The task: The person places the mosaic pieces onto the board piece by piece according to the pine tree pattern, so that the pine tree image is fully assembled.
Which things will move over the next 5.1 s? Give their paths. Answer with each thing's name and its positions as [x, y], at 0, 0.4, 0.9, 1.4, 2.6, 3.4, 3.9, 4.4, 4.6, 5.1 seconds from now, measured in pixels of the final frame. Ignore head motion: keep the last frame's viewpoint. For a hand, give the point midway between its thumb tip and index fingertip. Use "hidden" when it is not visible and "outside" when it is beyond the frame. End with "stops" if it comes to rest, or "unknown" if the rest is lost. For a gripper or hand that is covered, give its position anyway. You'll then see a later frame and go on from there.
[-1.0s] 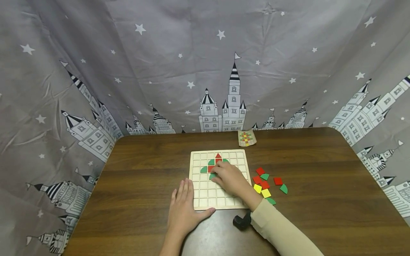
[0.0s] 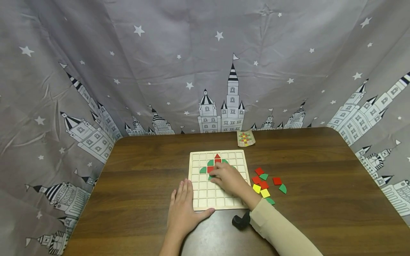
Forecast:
red square tile: [277, 181] [277, 181] [277, 181] [277, 181] [277, 181] [272, 180] [244, 175] [221, 178] stops
right hand: [202, 178] [201, 178] [202, 178] [230, 173] [265, 183] [260, 180] [232, 177] [210, 181] [209, 181] [207, 179]

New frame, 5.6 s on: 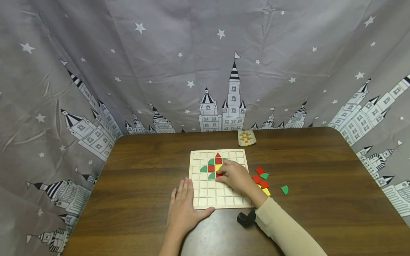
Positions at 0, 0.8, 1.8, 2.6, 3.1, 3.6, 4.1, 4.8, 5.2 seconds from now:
green quarter-circle tile: [284, 189] [284, 189] [284, 189] [287, 187] [286, 187] [280, 183] [251, 175] [226, 174] [227, 175]
right hand: [208, 177] [210, 177] [275, 180] [276, 186] [274, 188] [267, 183] [239, 175] [215, 175] [215, 176]

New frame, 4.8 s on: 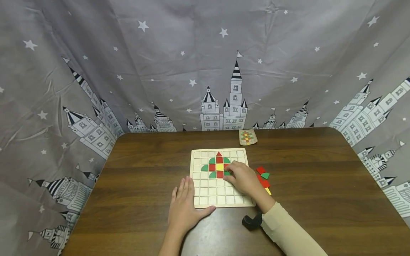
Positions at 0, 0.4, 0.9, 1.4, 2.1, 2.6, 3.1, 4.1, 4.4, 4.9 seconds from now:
green quarter-circle tile: [265, 175] [265, 175] [265, 175] [265, 175] [265, 175] [265, 175] [267, 174] [252, 168] [231, 173] [204, 185]
right hand: [216, 175] [216, 175] [217, 174] [217, 175] [242, 168] [262, 173] [261, 172] [243, 170] [221, 174] [197, 184]

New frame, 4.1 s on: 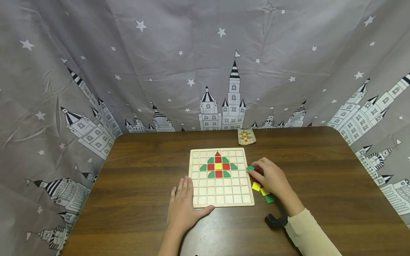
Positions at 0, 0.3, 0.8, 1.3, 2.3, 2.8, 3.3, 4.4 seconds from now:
green quarter-circle tile: [250, 168] [230, 173] [203, 184] stops
right hand: [242, 170] [220, 174] [196, 184] [195, 184] [195, 183] [207, 180] [248, 165] [246, 169]

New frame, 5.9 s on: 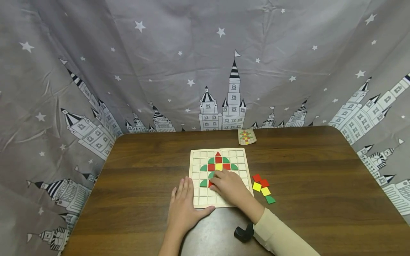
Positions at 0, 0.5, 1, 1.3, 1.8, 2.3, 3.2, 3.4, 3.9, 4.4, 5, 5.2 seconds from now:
yellow square tile: [257, 186] [257, 186] [257, 186] [257, 186] [258, 187] [258, 188] [249, 183] [236, 183] [220, 183] stops
right hand: [203, 184] [202, 184] [202, 184] [204, 183] [236, 179] [250, 186] [239, 184] [227, 184] [211, 186] stops

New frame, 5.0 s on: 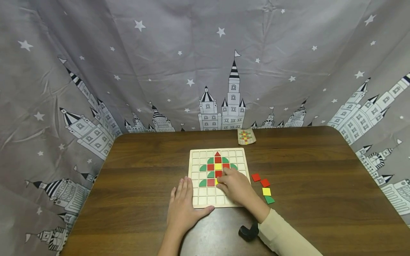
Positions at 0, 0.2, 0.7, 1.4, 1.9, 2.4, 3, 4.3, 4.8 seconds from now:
red square tile: [256, 177] [256, 177] [256, 177] [256, 178] [256, 178] [247, 178] [228, 183] stops
right hand: [210, 186] [209, 185] [210, 185] [233, 175] [246, 178] [237, 179] [218, 185] [217, 183] [222, 182]

